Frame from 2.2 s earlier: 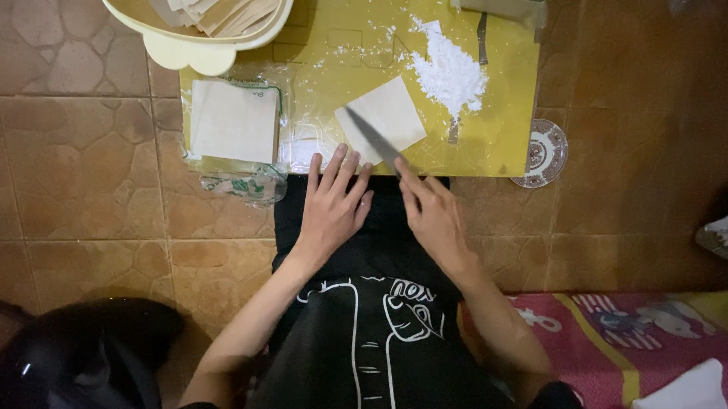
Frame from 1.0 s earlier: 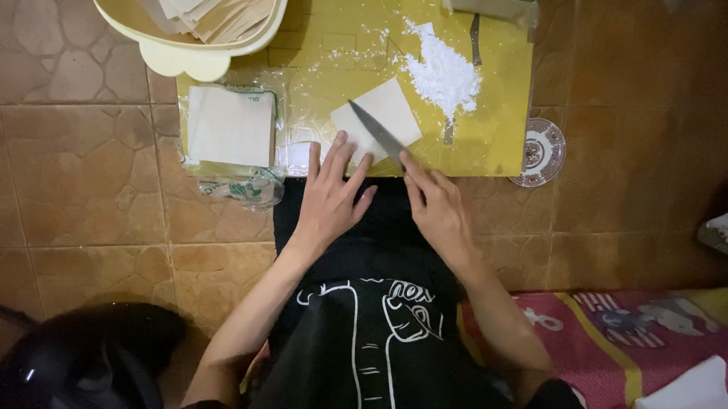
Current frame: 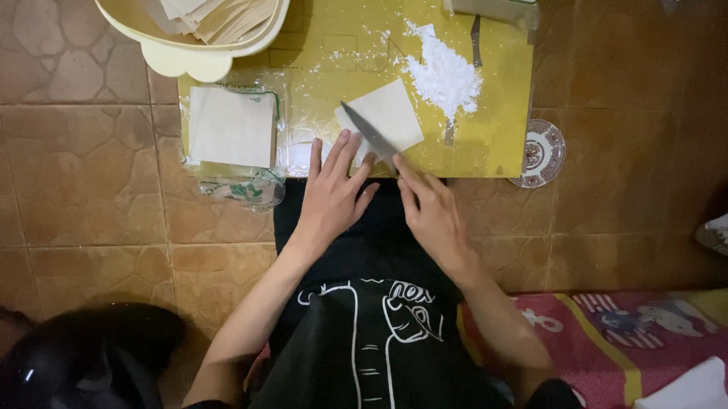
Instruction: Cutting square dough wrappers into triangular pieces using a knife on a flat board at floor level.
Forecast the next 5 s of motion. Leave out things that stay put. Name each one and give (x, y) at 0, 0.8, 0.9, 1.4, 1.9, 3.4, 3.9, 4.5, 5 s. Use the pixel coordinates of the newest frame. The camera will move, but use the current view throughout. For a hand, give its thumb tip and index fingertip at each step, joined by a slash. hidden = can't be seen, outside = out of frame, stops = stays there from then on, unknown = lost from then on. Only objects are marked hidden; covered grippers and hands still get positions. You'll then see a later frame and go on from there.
kitchen knife with wooden handle: (384, 150) (419, 125) (413, 126) (411, 124) (424, 119) (409, 146) (430, 133) (431, 136) (440, 132)
square dough wrapper: (380, 123) (378, 124) (377, 122) (379, 123) (378, 122) (372, 132) (368, 138) (370, 141) (379, 163)
left hand: (380, 182)/(374, 157) (378, 185)/(373, 157) (378, 185)/(373, 157) (378, 184)/(373, 157) (377, 184)/(373, 156) (372, 184)/(368, 158) (365, 175)/(367, 160) (353, 141)/(355, 136) (353, 143)/(354, 128)
right hand: (398, 180)/(391, 153) (427, 162)/(425, 137) (422, 165)/(421, 141) (423, 161)/(421, 136) (433, 158)/(435, 130) (423, 185)/(418, 157) (439, 172)/(437, 145) (445, 170)/(438, 150) (382, 175)/(385, 144)

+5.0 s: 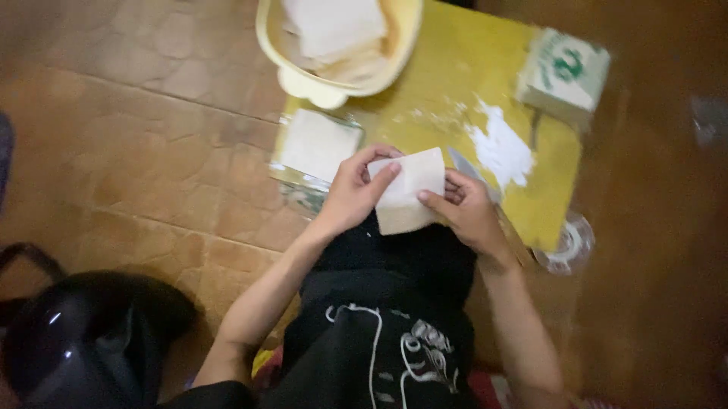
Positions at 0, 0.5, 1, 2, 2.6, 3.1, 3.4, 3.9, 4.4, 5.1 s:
kitchen knife with wooden handle: (483, 185) (483, 185) (483, 185) (483, 185) (483, 185) (483, 185) (483, 185) (483, 185) (483, 185) (486, 155)
square dough wrapper: (408, 190) (390, 108) (331, 63) (304, 26) stops
square dough wrapper: (318, 145) (318, 145) (318, 145) (318, 145) (254, 109) (243, 97) (309, 126) (426, 132) (436, 141) (429, 142)
left hand: (397, 166)/(400, 154) (349, 117)/(350, 94) (296, 65)/(296, 44) (277, 164)/(265, 142) (281, 157)/(273, 146) (285, 141)/(248, 103) (310, 145)/(291, 110) (388, 136)/(397, 138) (390, 174)/(399, 170) (400, 184)/(402, 164)
right hand: (415, 197)/(421, 172) (400, 112)/(408, 85) (349, 50)/(346, 8) (307, 174)/(298, 151) (309, 162)/(306, 157) (307, 128)/(298, 124) (354, 108)/(350, 102) (450, 156)/(431, 146) (450, 177)/(438, 176) (483, 196)/(489, 171)

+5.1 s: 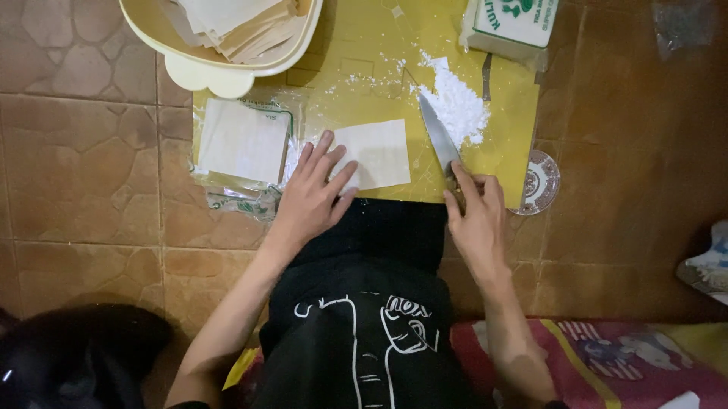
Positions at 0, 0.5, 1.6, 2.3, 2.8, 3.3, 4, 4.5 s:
kitchen knife with wooden handle: (447, 153) (405, 166) (405, 166) (419, 161) (421, 155) (403, 168) (405, 158) (404, 154)
left hand: (357, 187)/(357, 165) (389, 206)/(388, 180) (382, 202)/(379, 177) (381, 201)/(379, 178) stops
right hand: (448, 194)/(454, 167) (420, 208)/(410, 178) (414, 205)/(408, 179) (427, 200)/(424, 174) (429, 191)/(423, 164) (416, 206)/(406, 179) (415, 194)/(407, 168) (413, 190)/(405, 165)

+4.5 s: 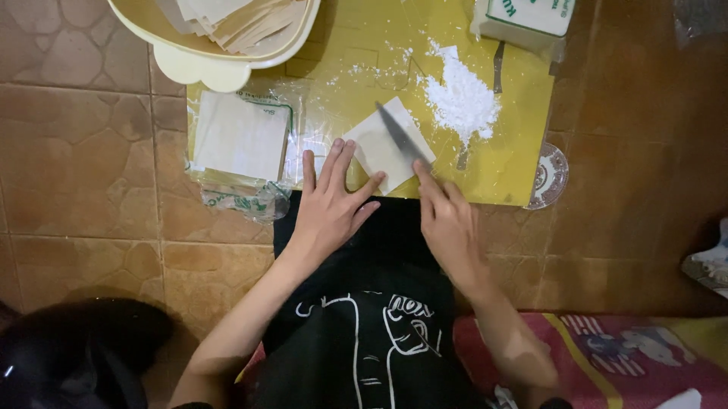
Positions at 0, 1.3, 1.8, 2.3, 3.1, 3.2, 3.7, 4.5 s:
kitchen knife with wooden handle: (411, 152) (419, 147) (435, 138) (427, 153) (415, 155) (405, 162) (416, 154) (410, 174)
right hand: (420, 190)/(412, 164) (430, 187)/(423, 161) (446, 181)/(442, 153) (444, 196)/(437, 165) (425, 196)/(420, 166) (415, 204)/(409, 176) (424, 196)/(419, 168) (424, 211)/(416, 186)

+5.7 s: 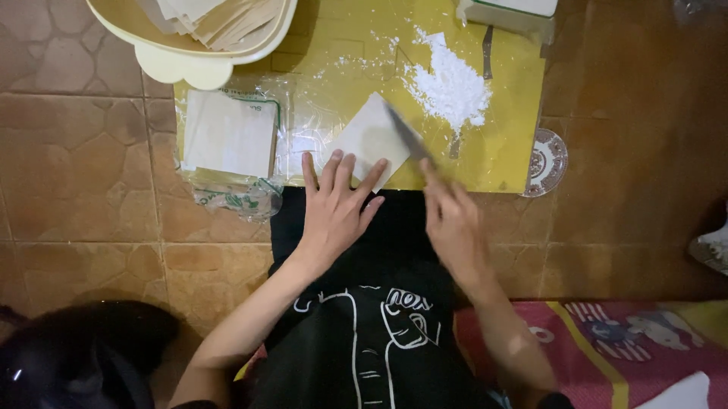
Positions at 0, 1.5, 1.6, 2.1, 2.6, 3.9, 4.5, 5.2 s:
kitchen knife with wooden handle: (416, 150) (415, 156) (416, 156) (424, 152) (432, 148) (437, 145) (409, 166) (406, 161)
left hand: (383, 197)/(384, 163) (379, 203)/(377, 180) (379, 203)/(377, 179) (378, 204)/(378, 180) (378, 203)/(377, 178) (394, 210)/(391, 177) (391, 199)/(378, 159) (387, 196)/(379, 159)
right hand: (428, 192)/(419, 161) (426, 196)/(420, 168) (427, 195)/(421, 166) (432, 193)/(428, 165) (442, 188)/(437, 160) (451, 189)/(447, 160) (422, 206)/(412, 178) (420, 199)/(411, 173)

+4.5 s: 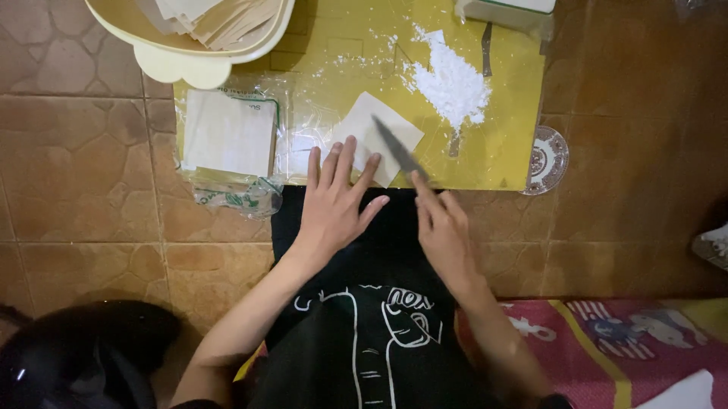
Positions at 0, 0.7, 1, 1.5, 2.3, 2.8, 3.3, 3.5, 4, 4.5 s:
kitchen knife with wooden handle: (408, 164) (405, 159) (409, 158) (431, 142) (409, 151) (401, 147) (398, 149) (395, 153) (419, 135) (396, 150)
right hand: (422, 204)/(412, 176) (419, 197)/(410, 171) (422, 196)/(413, 170) (444, 182)/(436, 154) (420, 192)/(412, 164) (415, 190)/(406, 161) (413, 186)/(404, 159) (409, 191)/(402, 163) (431, 179)/(424, 148) (410, 189)/(401, 162)

